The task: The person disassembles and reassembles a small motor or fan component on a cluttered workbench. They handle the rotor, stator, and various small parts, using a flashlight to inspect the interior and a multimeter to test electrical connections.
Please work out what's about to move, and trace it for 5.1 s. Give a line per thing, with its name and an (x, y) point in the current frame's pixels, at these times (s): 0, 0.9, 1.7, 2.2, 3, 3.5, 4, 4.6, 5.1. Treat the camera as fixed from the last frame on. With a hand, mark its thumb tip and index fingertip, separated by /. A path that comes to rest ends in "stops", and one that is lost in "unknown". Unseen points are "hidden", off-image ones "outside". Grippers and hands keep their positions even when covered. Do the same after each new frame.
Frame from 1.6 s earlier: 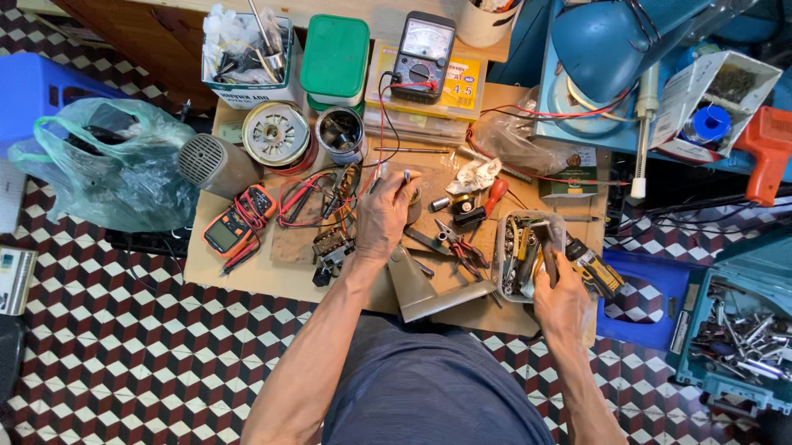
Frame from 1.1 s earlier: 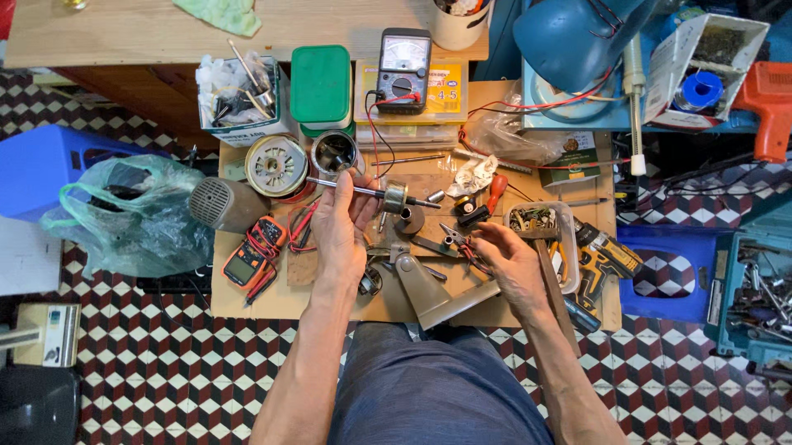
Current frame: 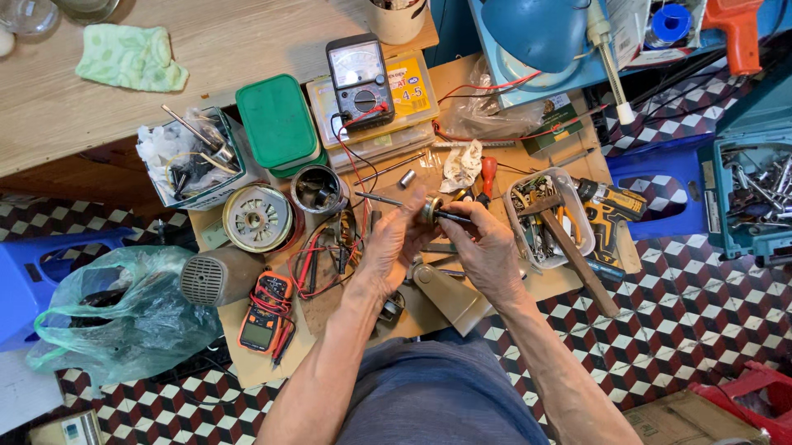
metal motor rotor with shaft: (429, 210) (414, 186) (343, 224) (438, 175) (459, 188) (491, 197) (497, 199) (503, 220) (503, 228)
left hand: (415, 198)/(427, 207) (406, 173)/(413, 171) (334, 217)/(334, 219) (440, 180)/(429, 173) (445, 174)/(449, 175) (478, 189)/(487, 182) (484, 187)/(490, 185) (419, 203)/(417, 188) (418, 201)/(418, 192)
right hand: (444, 225)/(445, 209) (463, 206)/(470, 186) (420, 177)/(420, 173) (441, 196)/(446, 165) (467, 194)/(464, 184) (510, 195)/(486, 197) (498, 213)/(496, 195) (503, 225)/(503, 217) (503, 233)/(502, 223)

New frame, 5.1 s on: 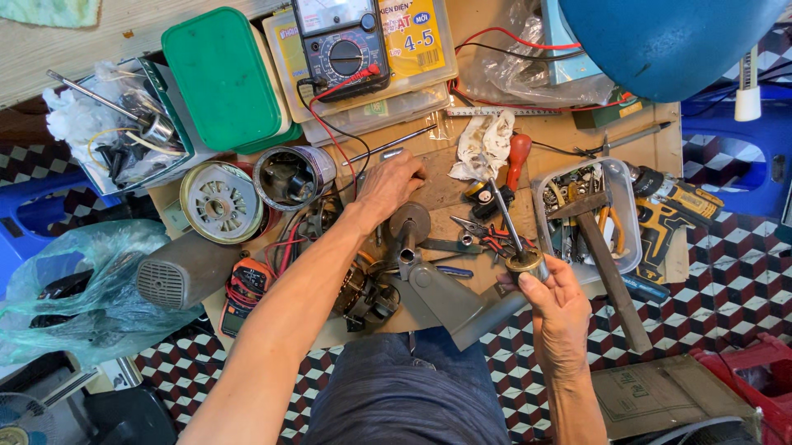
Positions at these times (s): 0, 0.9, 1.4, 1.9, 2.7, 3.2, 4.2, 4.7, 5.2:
metal motor rotor with shaft: (527, 266) (500, 266) (480, 280) (504, 288) (491, 291) (482, 295) (477, 286) (463, 280) (476, 281)
left hand: (422, 186)/(422, 174) (339, 189)/(347, 180) (360, 210)/(368, 196) (371, 184)/(400, 175) (391, 196)/(414, 176) (394, 199)/(413, 178) (396, 217)/(404, 176) (448, 271)/(466, 227) (417, 230)/(428, 202)
right hand: (526, 278)/(528, 253) (500, 277)/(503, 255) (477, 297)/(486, 263) (499, 306)/(511, 270) (477, 309)/(498, 277) (463, 314)/(499, 279) (465, 309)/(484, 274) (475, 293)/(464, 269) (484, 299)/(477, 265)

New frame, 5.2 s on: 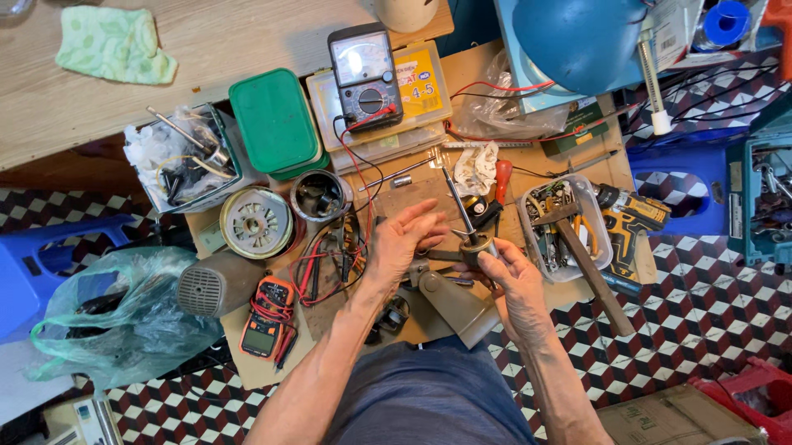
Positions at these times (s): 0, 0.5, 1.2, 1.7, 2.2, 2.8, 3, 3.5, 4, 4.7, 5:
metal motor rotor with shaft: (478, 248) (537, 251) (495, 249) (479, 319) (480, 330) (465, 333) (462, 336) (461, 339) (458, 337) (454, 333) (457, 326)
motor stator with copper windings: (390, 314) (390, 314) (390, 314) (390, 314) (390, 314) (347, 335) (353, 330) (362, 325) (366, 321) (370, 314) (368, 323)
left hand: (430, 214)/(436, 200) (492, 171)/(487, 157) (397, 275)/(398, 258) (350, 247)/(324, 230) (349, 242)/(324, 225) (369, 320)/(339, 293) (369, 314)/(348, 289) (384, 326)/(350, 287) (380, 321)/(354, 285) (380, 320)/(354, 286) (384, 316)/(361, 288)
right hand: (485, 258)/(477, 240) (546, 261)/(539, 246) (503, 258)/(494, 245) (487, 333)/(481, 307) (487, 347)/(482, 318) (472, 347)/(466, 322) (470, 351)/(465, 325) (469, 353)/(464, 327) (466, 353)/(462, 326) (463, 345)/(455, 322) (464, 337)/(459, 312)

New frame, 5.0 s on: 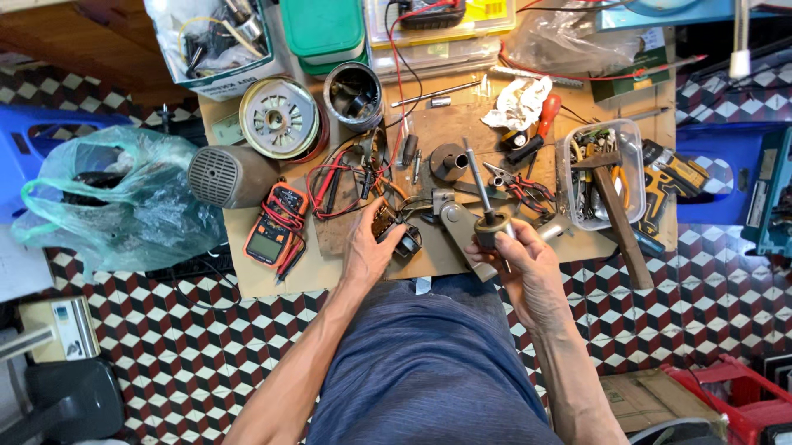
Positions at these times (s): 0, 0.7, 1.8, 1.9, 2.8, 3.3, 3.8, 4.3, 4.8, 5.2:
metal motor rotor with shaft: (493, 231) (471, 203) (388, 190) (388, 189) (400, 159) (495, 125) (537, 107) (561, 57) (541, 63) (554, 60)
motor stator with copper windings: (391, 229) (399, 213) stops
left hand: (405, 229)/(384, 200) (441, 194)/(450, 191) (362, 190)/(369, 183) (363, 189)/(369, 182) (375, 156)/(382, 151) (464, 122)/(468, 118) (511, 105)/(510, 104) (532, 57)/(530, 61) (513, 67)/(516, 69) (527, 67)/(524, 69)
right hand: (501, 239)/(494, 221) (479, 233)/(495, 189) (430, 137)/(429, 124) (429, 130)/(428, 119) (566, 103)/(560, 96) (652, 51)/(641, 38) (684, 36)/(667, 32) (682, 32)/(672, 31) (657, 40)/(642, 26) (657, 38)/(648, 36)

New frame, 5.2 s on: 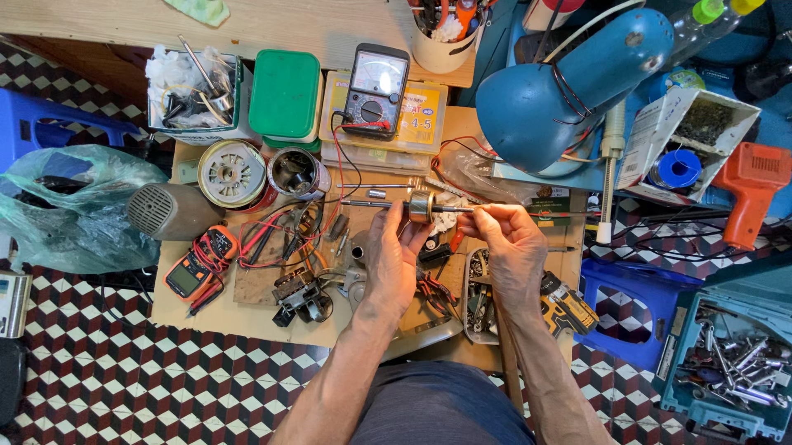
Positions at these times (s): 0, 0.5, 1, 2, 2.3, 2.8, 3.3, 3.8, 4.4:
metal motor rotor with shaft: (421, 206) (423, 209) (424, 214) (438, 216) (441, 218) (438, 219) (439, 220) (435, 224) (267, 266)
left hand: (396, 207)/(398, 207) (398, 210)/(400, 209) (400, 213)/(408, 209) (410, 210)/(419, 207) (412, 212)/(423, 206) (408, 214)/(418, 211) (411, 217)/(419, 213) (408, 219)/(418, 215) (239, 270)/(245, 264)
right hand: (482, 214)/(479, 210) (477, 218)/(480, 210) (469, 220)/(470, 203) (468, 234)/(469, 218) (465, 234)/(464, 221) (469, 232)/(466, 222) (465, 221)/(464, 223) (481, 220)/(475, 223) (397, 289)/(397, 277)

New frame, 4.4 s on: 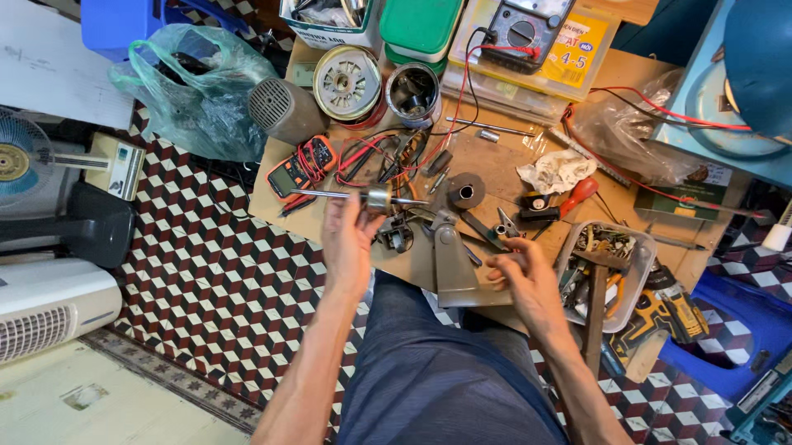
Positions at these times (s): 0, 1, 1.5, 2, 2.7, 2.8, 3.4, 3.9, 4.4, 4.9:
metal motor rotor with shaft: (377, 199) (315, 184) (318, 186) (355, 184) (390, 220) (391, 219) (394, 219) (394, 220) (397, 224) (405, 222)
motor stator with copper windings: (392, 231) (373, 215) (375, 217) (385, 228) (401, 230) (401, 229) (401, 229) (401, 230) (399, 230) (411, 234)
left hand: (351, 197)/(356, 191) (294, 174)/(303, 177) (298, 174)/(307, 176) (335, 165)/(349, 165) (383, 217)/(389, 203) (383, 216)/(391, 199) (385, 218)/(390, 201) (386, 221)/(391, 204) (389, 221)/(393, 204) (397, 216)/(401, 204)
right hand: (503, 257)/(503, 243) (366, 230)/(411, 206) (373, 241)/(412, 220) (385, 254)/(435, 231) (394, 261)/(441, 234) (392, 261)/(440, 233) (394, 261)/(441, 232) (391, 260)/(438, 234) (390, 259)/(438, 231) (394, 254)/(440, 230)

